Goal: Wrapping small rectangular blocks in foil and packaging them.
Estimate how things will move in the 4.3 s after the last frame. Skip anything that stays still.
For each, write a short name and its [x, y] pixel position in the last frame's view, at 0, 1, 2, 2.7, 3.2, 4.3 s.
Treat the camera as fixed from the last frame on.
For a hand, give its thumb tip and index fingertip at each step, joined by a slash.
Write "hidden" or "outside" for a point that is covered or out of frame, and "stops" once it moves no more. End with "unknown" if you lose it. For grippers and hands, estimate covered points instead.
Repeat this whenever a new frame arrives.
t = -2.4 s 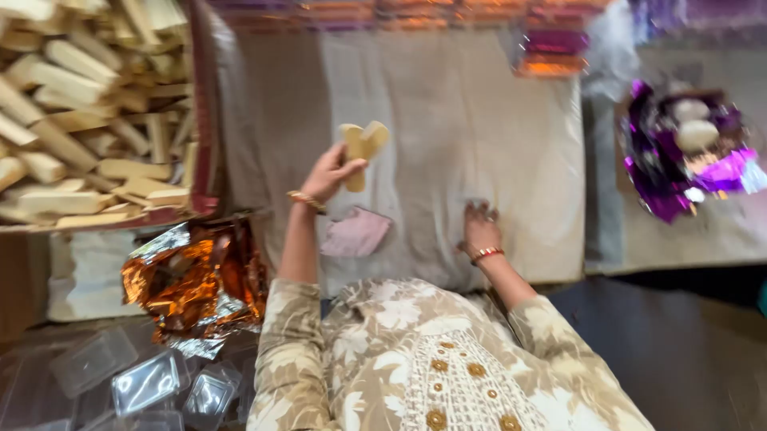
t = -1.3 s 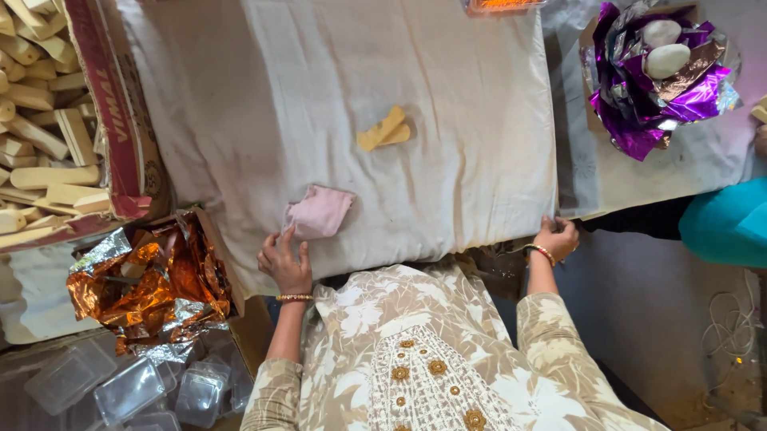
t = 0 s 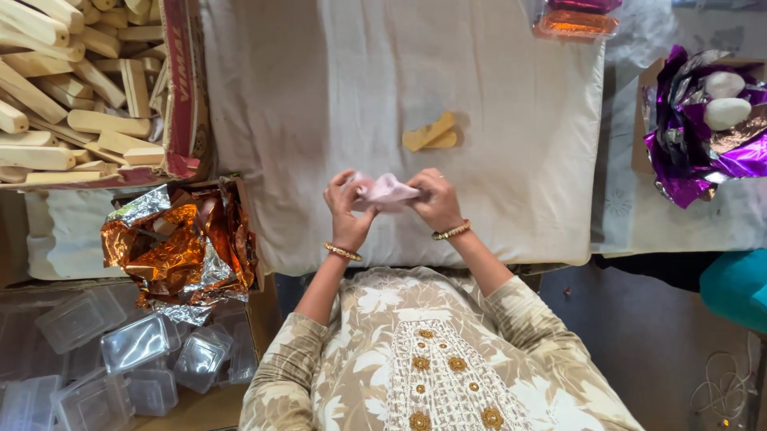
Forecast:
pale pink cloth: [386, 193] [396, 224] [445, 198] [453, 194] [428, 152] [419, 176]
pale yellow oblong block: [436, 140] [436, 140] [441, 137] [419, 150] [411, 158] [408, 179]
left hand: [379, 207]/[368, 184] [373, 194]/[384, 207] [425, 146]/[436, 117] [408, 166]/[403, 142] [402, 171]/[395, 157] [408, 184]/[405, 164]
right hand: [406, 201]/[411, 188] [409, 246]/[399, 241] [453, 215]/[450, 188] [465, 205]/[461, 181] [432, 157]/[419, 140] [428, 175]/[416, 160]

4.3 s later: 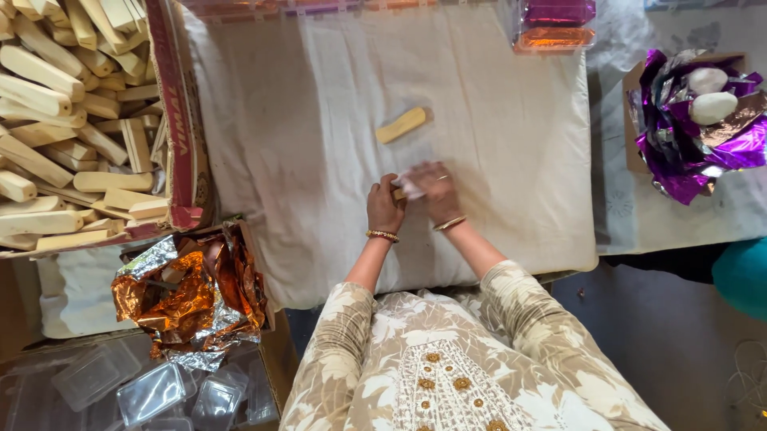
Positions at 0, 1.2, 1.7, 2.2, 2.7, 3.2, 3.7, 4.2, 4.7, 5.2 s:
pale pink cloth: [412, 187] [426, 163] [419, 161] [421, 179] [403, 182] [401, 188] [417, 177] [414, 198] [421, 171] [407, 184]
pale yellow oblong block: [401, 192] [402, 162] [403, 176] [405, 177] [404, 181] [403, 186] [402, 191] [406, 173] [402, 174] [408, 164]
left hand: [402, 196]/[396, 177] [408, 163]/[378, 143] [396, 186]/[389, 174] [410, 190]/[393, 164] [396, 194]/[393, 154] [390, 183]/[400, 160] [407, 201]/[395, 188] [408, 193]/[387, 168] [388, 185]/[395, 169] [401, 194]/[394, 168]
right hand: [420, 186]/[407, 172] [415, 181]/[425, 156] [431, 171]/[421, 149] [418, 189]/[423, 183] [413, 191]/[404, 164] [403, 198]/[401, 168] [430, 188]/[421, 162] [417, 210]/[419, 180] [430, 178]/[424, 156] [410, 197]/[413, 173]

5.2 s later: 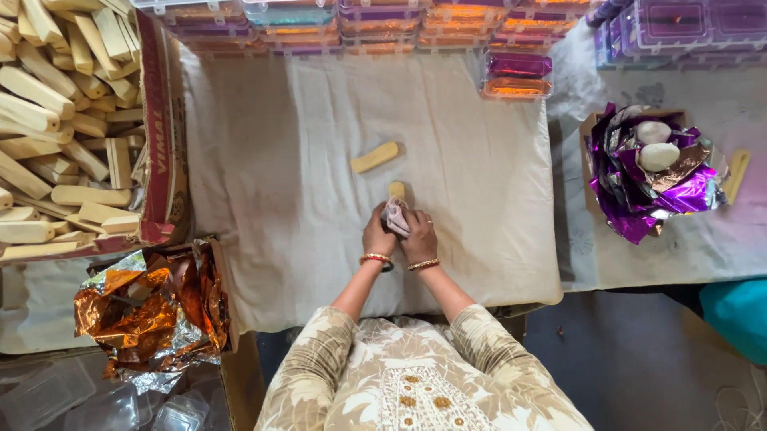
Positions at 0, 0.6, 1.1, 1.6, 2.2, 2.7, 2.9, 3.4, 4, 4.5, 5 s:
pale yellow oblong block: [397, 198] [385, 211] [396, 203] [393, 201] [388, 200] [389, 198] [389, 197] [390, 196] [392, 196] [394, 196] hidden
left hand: [390, 226]/[384, 201] [384, 219]/[384, 206] [402, 221]/[384, 197] [379, 215]/[393, 197] [388, 215]/[376, 196] [380, 210]/[394, 197] [381, 212]/[382, 205] [394, 225]/[378, 192] [389, 215]/[385, 206] [400, 212]/[389, 185] [381, 212]/[375, 197]
right hand: [398, 229]/[402, 207] [409, 210]/[405, 197] [406, 238]/[405, 216] [407, 222]/[400, 201] [390, 235]/[393, 211] [399, 227]/[399, 207] [409, 215]/[403, 203] [397, 222]/[397, 196] [411, 226]/[408, 205] [404, 229]/[404, 206] [404, 219]/[397, 201]

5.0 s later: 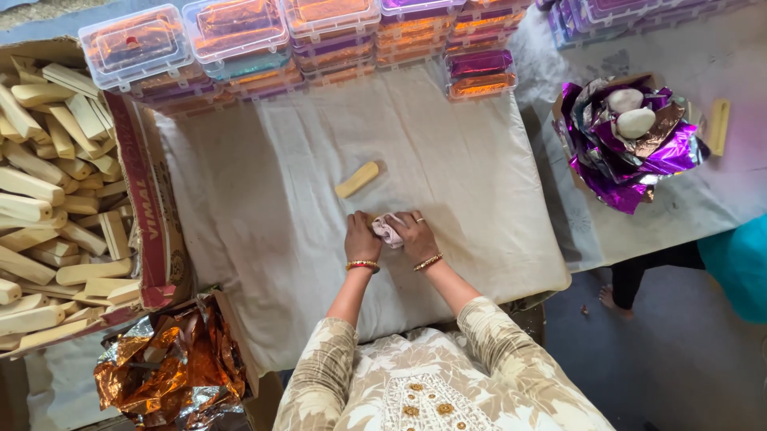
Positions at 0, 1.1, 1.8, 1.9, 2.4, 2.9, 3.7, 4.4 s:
pale pink cloth: [387, 230] [729, 256] [380, 220] [379, 211] [407, 234] [395, 205] [408, 214] [366, 228]
pale yellow oblong block: hidden [392, 216] [386, 203] hidden hidden hidden [400, 194] [442, 175]
pale yellow oblong block: [357, 180] [357, 180] [357, 180] [357, 180] [357, 180] [357, 180] [356, 184] [372, 209]
left hand: [374, 228]/[367, 215] [386, 234]/[380, 214] [384, 240]/[373, 215] [381, 237]/[369, 211] [392, 226]/[406, 209] [391, 229]/[385, 207] [354, 205]/[347, 178] [360, 235]/[349, 207]
right hand: [397, 231]/[387, 215] [729, 244]/[729, 239] [388, 224]/[383, 199] [391, 216]/[385, 192] [416, 231]/[410, 212] [400, 223]/[405, 189] [415, 218]/[413, 202] [373, 229]/[361, 211]

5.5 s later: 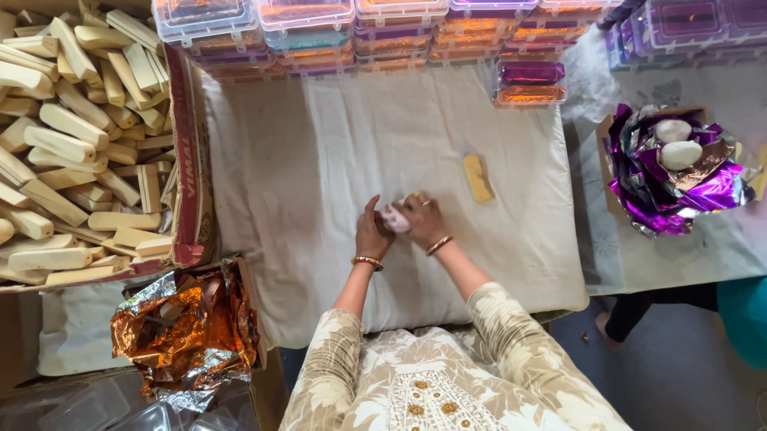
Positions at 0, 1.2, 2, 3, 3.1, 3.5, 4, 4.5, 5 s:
pale pink cloth: [394, 218] [400, 207] [399, 210] [387, 220] [389, 223] [406, 205] [398, 221] [396, 230] [418, 188]
pale yellow oblong block: [405, 206] [393, 220] [393, 223] [380, 197] [381, 196] [396, 216] [393, 205] [380, 200] [402, 208]
left hand: [397, 233]/[376, 195] [394, 232]/[376, 195] [393, 234]/[387, 216] [378, 206]/[379, 194] [377, 209]/[373, 192] [404, 224]/[401, 207] [386, 214]/[392, 209] [378, 203]/[373, 189] [410, 211]/[403, 194]
right hand: [404, 222]/[392, 205] [409, 207]/[397, 199] [406, 209]/[399, 199] [400, 227]/[389, 207] [403, 233]/[391, 211] [409, 215]/[414, 188] [406, 235]/[404, 219] [399, 246]/[397, 227] [422, 204]/[425, 183]

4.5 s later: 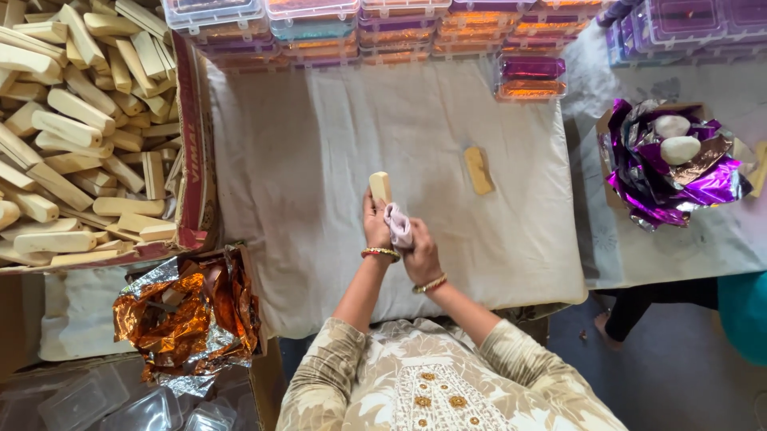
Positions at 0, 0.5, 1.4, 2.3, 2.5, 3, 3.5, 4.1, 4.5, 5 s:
pale pink cloth: [398, 225] [420, 182] [410, 226] [463, 178] [441, 202] [456, 179] [456, 185] [429, 212] [429, 203] [424, 200]
pale yellow oblong block: [382, 195] [404, 203] [387, 193] [431, 207] [416, 197] [428, 209] [428, 201] [410, 187] [406, 196] [398, 203]
left hand: [381, 198]/[376, 184] [412, 206]/[405, 189] [390, 194]/[383, 176] [440, 217]/[430, 192] [422, 204]/[422, 195] [426, 210]/[424, 187] [427, 205]/[418, 179] [410, 191]/[398, 167] [401, 192]/[399, 171] [398, 199]/[371, 179]
right hand: [401, 241]/[399, 222] [425, 199]/[428, 178] [405, 235]/[408, 215] [453, 186]/[465, 172] [432, 208]/[441, 194] [447, 188]/[457, 173] [439, 195]/[451, 178] [422, 218]/[429, 204] [425, 214]/[427, 200] [419, 215]/[421, 191]

